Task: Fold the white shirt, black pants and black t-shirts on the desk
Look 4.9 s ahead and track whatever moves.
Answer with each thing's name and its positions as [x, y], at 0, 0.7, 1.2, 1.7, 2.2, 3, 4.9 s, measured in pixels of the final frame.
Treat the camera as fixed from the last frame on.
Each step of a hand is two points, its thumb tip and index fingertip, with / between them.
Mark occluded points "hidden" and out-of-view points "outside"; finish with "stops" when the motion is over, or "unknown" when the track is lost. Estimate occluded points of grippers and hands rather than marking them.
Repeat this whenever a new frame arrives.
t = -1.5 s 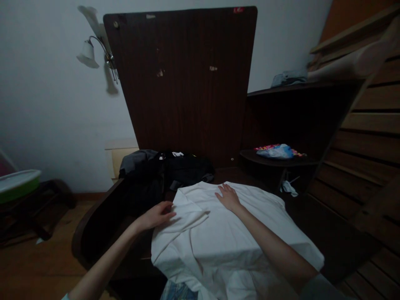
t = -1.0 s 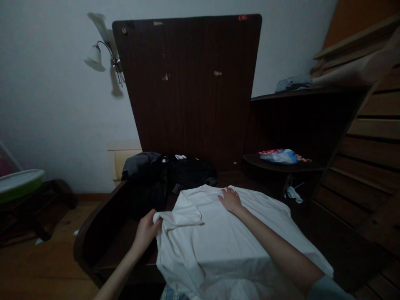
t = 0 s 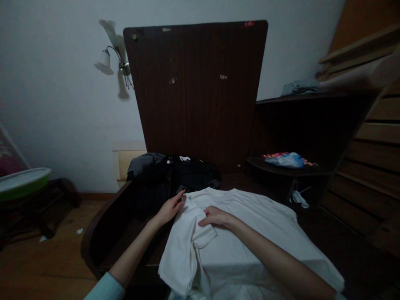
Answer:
left hand: [183, 203]/[186, 192] [185, 198]/[182, 202] [183, 198]/[182, 199] [182, 204]/[182, 206] [185, 215]/[183, 204] [183, 201]/[183, 198] [198, 209]/[197, 201]
right hand: [199, 227]/[200, 224] [204, 209]/[205, 209] [213, 208]/[211, 201] [214, 271]/[201, 260] [221, 250]/[214, 237] unknown

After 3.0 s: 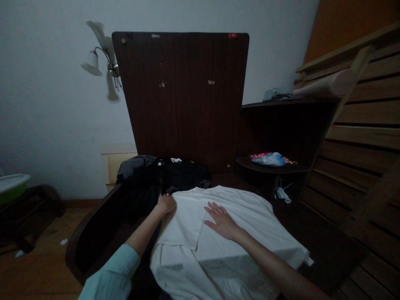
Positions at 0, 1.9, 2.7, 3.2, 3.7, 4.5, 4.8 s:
left hand: [174, 202]/[174, 200] [189, 209]/[189, 201] stops

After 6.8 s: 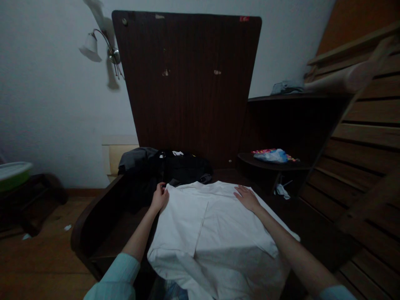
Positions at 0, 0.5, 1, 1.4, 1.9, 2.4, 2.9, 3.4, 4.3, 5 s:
white shirt: [223, 233] [222, 232] [222, 231] [223, 234] [222, 236] [223, 236] [221, 235] [217, 237] [217, 239] [217, 241]
left hand: [166, 190]/[166, 185] [168, 193]/[168, 183] [167, 190]/[165, 184] [167, 191]/[167, 183] [167, 198]/[158, 189] [164, 245]/[163, 228] [151, 243]/[153, 226] [147, 225]/[150, 217] [184, 191]/[186, 186] [184, 189]/[184, 186]
right hand: [235, 193]/[235, 188] [235, 193]/[235, 188] [202, 196]/[206, 198] [204, 198]/[204, 200] [209, 204]/[208, 199] [267, 221]/[264, 211] [267, 221]/[263, 210] [262, 209]/[260, 205] [230, 189]/[230, 185] [231, 188]/[231, 186]

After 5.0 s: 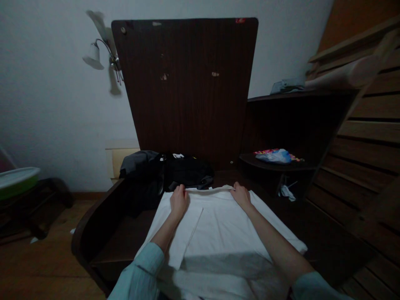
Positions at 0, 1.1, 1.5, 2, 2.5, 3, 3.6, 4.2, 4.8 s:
white shirt: [219, 246] [218, 231] [220, 236] [221, 239] [222, 239] [221, 240] [222, 240] [225, 243] [228, 243]
left hand: [184, 192]/[185, 189] [187, 192]/[188, 179] [177, 193]/[179, 192] [166, 196]/[161, 201] [168, 200]/[163, 201] [170, 202]/[165, 204] [166, 199]/[168, 191] [190, 216]/[192, 197] [163, 244]/[160, 250]
right hand: [232, 190]/[233, 188] [225, 185]/[227, 175] [191, 198]/[187, 193] [193, 205]/[189, 201] [190, 198]/[192, 202] [190, 196]/[189, 188] [189, 199]/[186, 200] [188, 199]/[190, 204] [192, 199]/[192, 200]

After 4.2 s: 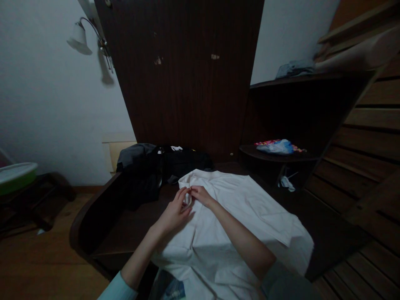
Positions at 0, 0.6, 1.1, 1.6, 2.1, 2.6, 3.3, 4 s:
white shirt: [224, 233] [227, 234] [237, 226] [239, 221] [240, 219] [241, 222] stops
left hand: [189, 208]/[191, 190] [162, 236]/[160, 241] [213, 261]/[220, 246] [212, 232]/[207, 210] [212, 233]/[207, 212] [211, 232]/[206, 212] [211, 232]/[206, 212] [212, 234]/[210, 215]
right hand: [187, 192]/[189, 196] [191, 191]/[191, 193] [201, 180]/[199, 184] unknown

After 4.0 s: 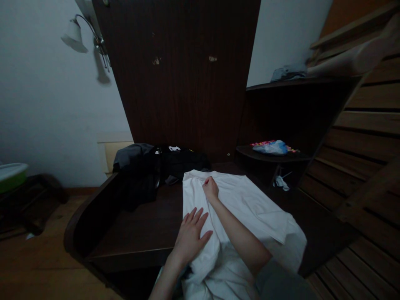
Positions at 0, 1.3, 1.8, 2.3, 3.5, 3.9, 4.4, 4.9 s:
white shirt: [238, 223] [234, 226] [223, 228] [224, 228] [219, 229] [218, 227] stops
left hand: [210, 233]/[208, 215] [217, 200]/[215, 191] [218, 194]/[217, 194] [215, 183]/[213, 182] [212, 181]/[216, 176] [211, 186]/[215, 184] [176, 181]/[180, 180] [180, 182]/[180, 179]
right hand: [207, 185]/[205, 183] [270, 207]/[264, 202] [245, 221]/[234, 215] [271, 241]/[258, 232] [237, 224]/[233, 225] [232, 224]/[230, 223] [211, 186]/[211, 187] [204, 185]/[205, 185]

